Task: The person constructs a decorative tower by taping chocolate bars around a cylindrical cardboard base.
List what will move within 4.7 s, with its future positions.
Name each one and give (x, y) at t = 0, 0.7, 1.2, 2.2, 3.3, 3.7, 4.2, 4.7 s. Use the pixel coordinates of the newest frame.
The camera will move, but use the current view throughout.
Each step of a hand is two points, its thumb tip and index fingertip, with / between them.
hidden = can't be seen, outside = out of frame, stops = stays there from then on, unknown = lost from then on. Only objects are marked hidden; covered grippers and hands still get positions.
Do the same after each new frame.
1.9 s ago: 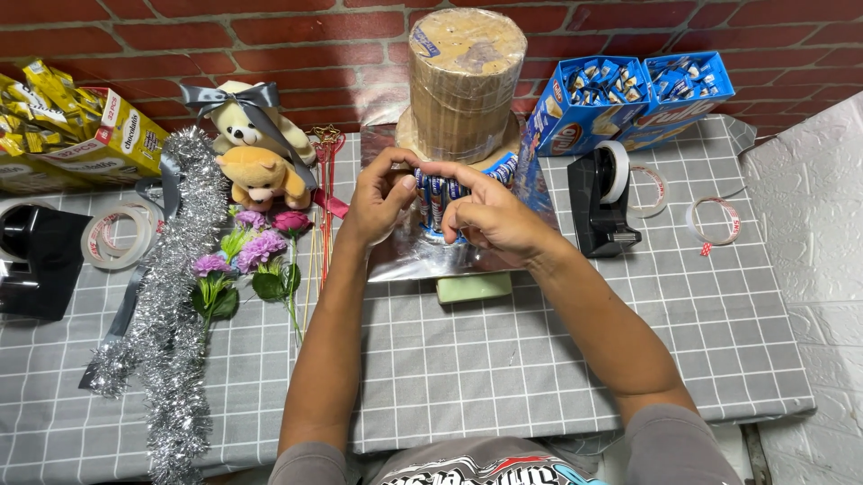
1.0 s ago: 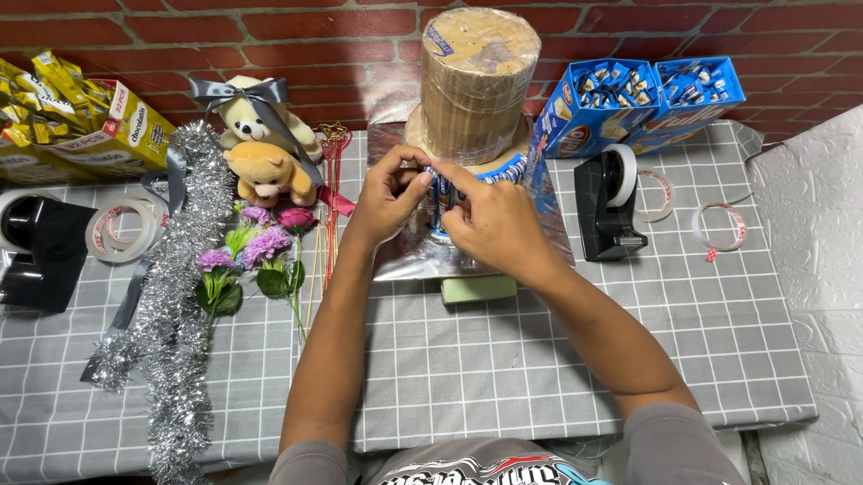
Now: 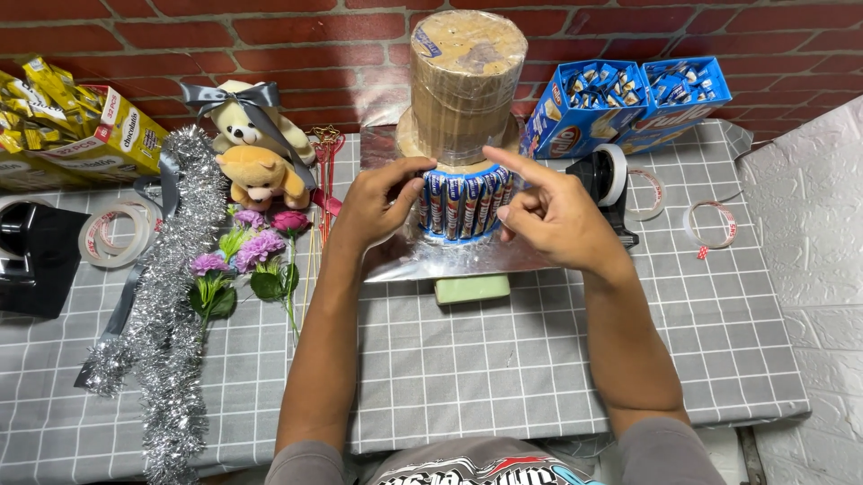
piece of clear tape: hidden hidden (624, 228) (624, 252) (440, 241) (440, 240) (440, 241) (428, 238)
left hand: (423, 177)/(437, 161) (427, 192)/(437, 153) (435, 220)/(427, 218) (401, 218)/(398, 217) (436, 242)/(433, 238) (432, 238)/(426, 239) (436, 236)/(426, 242) (414, 240)/(407, 248)
right hand: (506, 212)/(484, 149) (628, 228)/(628, 223) (626, 225)/(626, 220) (626, 249)/(630, 247) (445, 253)/(436, 242) (450, 251)/(440, 239) (447, 254)/(444, 235) (437, 248)/(432, 242)

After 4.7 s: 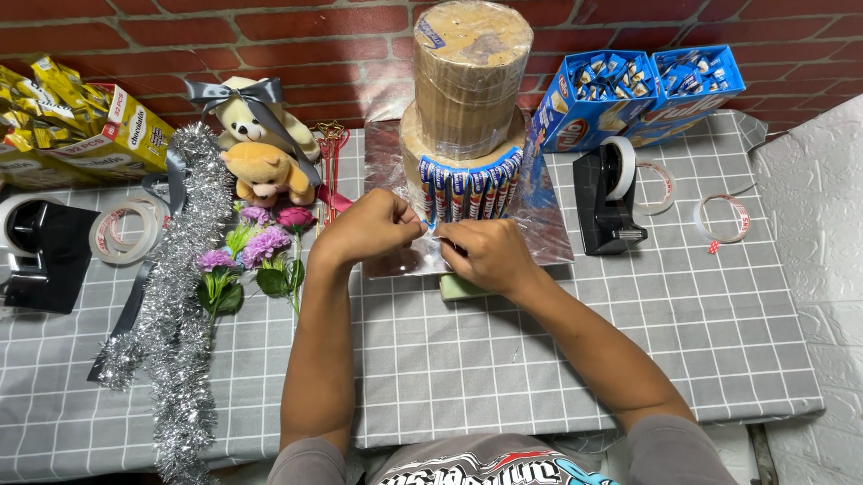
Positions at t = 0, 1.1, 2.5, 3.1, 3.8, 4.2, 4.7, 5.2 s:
right hand: (440, 241)/(435, 234) (433, 238)/(431, 233) (440, 243)/(431, 231) (442, 241)/(433, 228) (465, 228)/(457, 223) (427, 239)/(421, 230) (431, 235)/(428, 234) (432, 237)/(429, 236)

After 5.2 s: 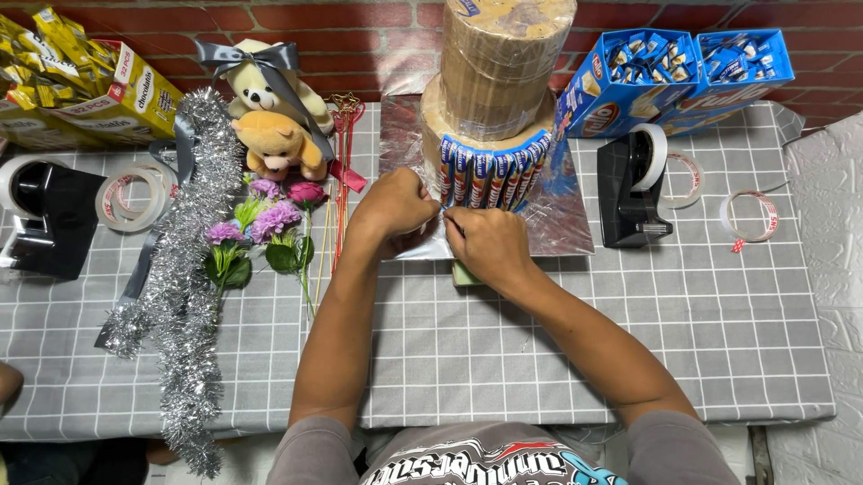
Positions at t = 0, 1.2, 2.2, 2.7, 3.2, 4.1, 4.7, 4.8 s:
blue wrapped chocolate bar: hidden hidden hidden hidden hidden (621, 57) (637, 40) (648, 31)
left hand: (430, 205)/(427, 217) (429, 204)/(418, 210) (464, 189)/(489, 150) (468, 189)/(496, 150) (373, 140)/(380, 144) (378, 146)/(385, 147) (388, 148)/(393, 151) (388, 148)/(392, 151)
right hand: (449, 220)/(446, 219) (459, 236)/(450, 222) (539, 191)/(511, 147) (544, 184)/(516, 150) (644, 63)/(642, 49) (618, 51)/(632, 66) (671, 12)/(661, 27) (686, 1)/(674, 17)

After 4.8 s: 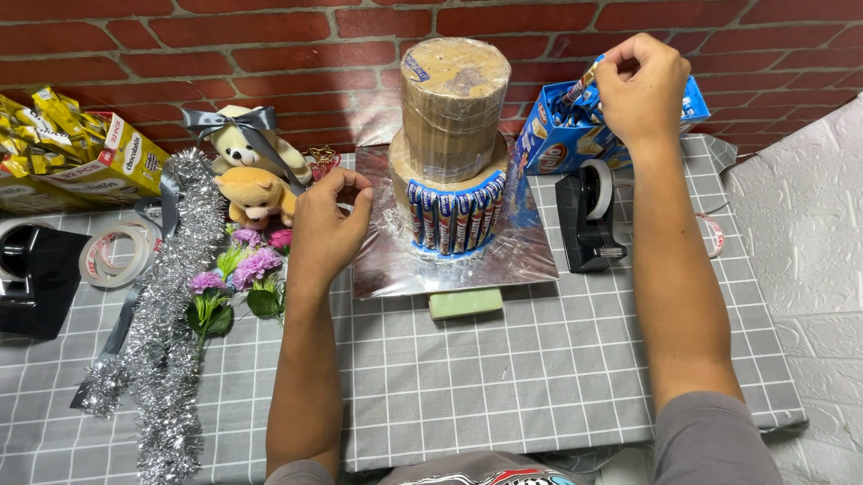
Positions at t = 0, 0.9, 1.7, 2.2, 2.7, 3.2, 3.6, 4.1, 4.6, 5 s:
blue wrapped chocolate bar: (583, 84) (502, 179) (445, 231) (449, 227) (454, 226) (506, 196) (500, 186) stops
left hand: (367, 191)/(371, 194) (431, 202)/(432, 181) (425, 195)/(424, 199) (438, 206)/(434, 207) (445, 214)/(442, 207) (468, 196)/(449, 168) (485, 205)/(467, 188) (497, 195)/(468, 184) (500, 192)/(470, 182) (499, 193)/(482, 175)
right hand: (609, 60)/(601, 72) (563, 160)/(577, 167) (455, 253)/(455, 235) (459, 254)/(462, 240) (460, 257)/(458, 239) (501, 208)/(505, 189) (486, 213)/(491, 192) (491, 214)/(501, 185) (516, 198)/(503, 162) (515, 202)/(492, 164)

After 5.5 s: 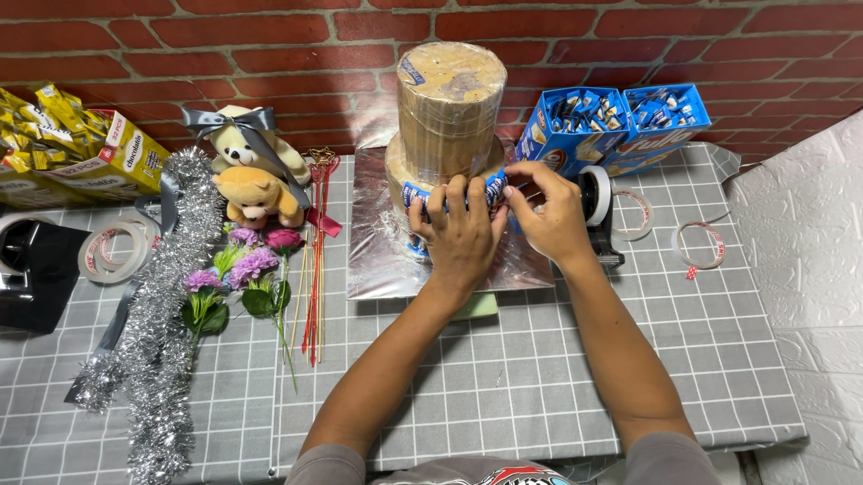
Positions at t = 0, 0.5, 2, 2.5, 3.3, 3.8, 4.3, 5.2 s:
piece of clear tape: hidden hidden hidden (605, 247) (610, 269) (578, 229) (513, 161) (507, 164)
right hand: (508, 186)/(503, 170) (507, 187)/(497, 173) (603, 212)/(604, 215) (616, 251)/(613, 246) (612, 276)/(613, 272) (580, 243)/(578, 236) (514, 175)/(515, 176) (501, 172)/(511, 164)

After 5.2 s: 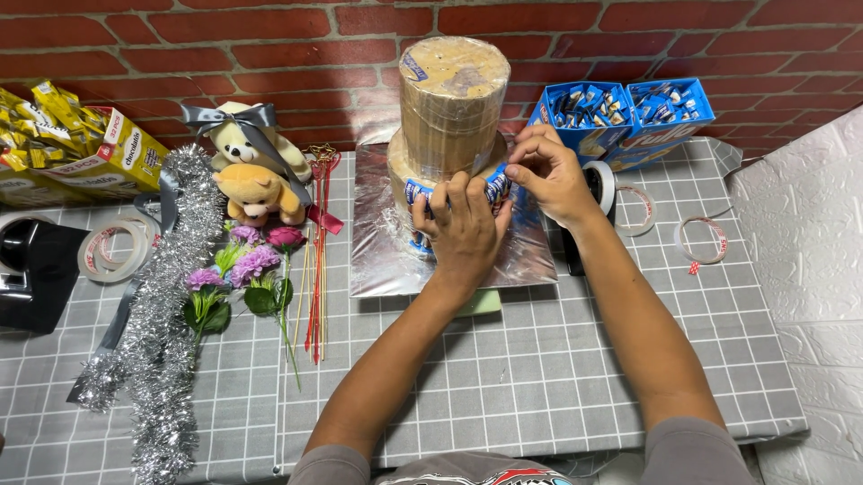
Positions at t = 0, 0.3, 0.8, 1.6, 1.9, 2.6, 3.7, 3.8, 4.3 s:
piece of clear tape: hidden hidden hidden hidden (605, 237) (616, 250) (561, 266) (543, 261) (513, 251)
left hand: (508, 200)/(479, 186) (509, 199)/(478, 187) (508, 199)/(477, 186) (509, 201)/(480, 184) (505, 198)/(499, 183) (484, 253)/(496, 226) stops
right hand: (503, 168)/(513, 160) (505, 167)/(501, 163) (525, 169)/(504, 153) (602, 227)/(608, 221) (613, 243)/(610, 240) (626, 252)/(632, 234) (610, 282)/(572, 254) (579, 266)/(540, 247) (542, 244)/(509, 245)

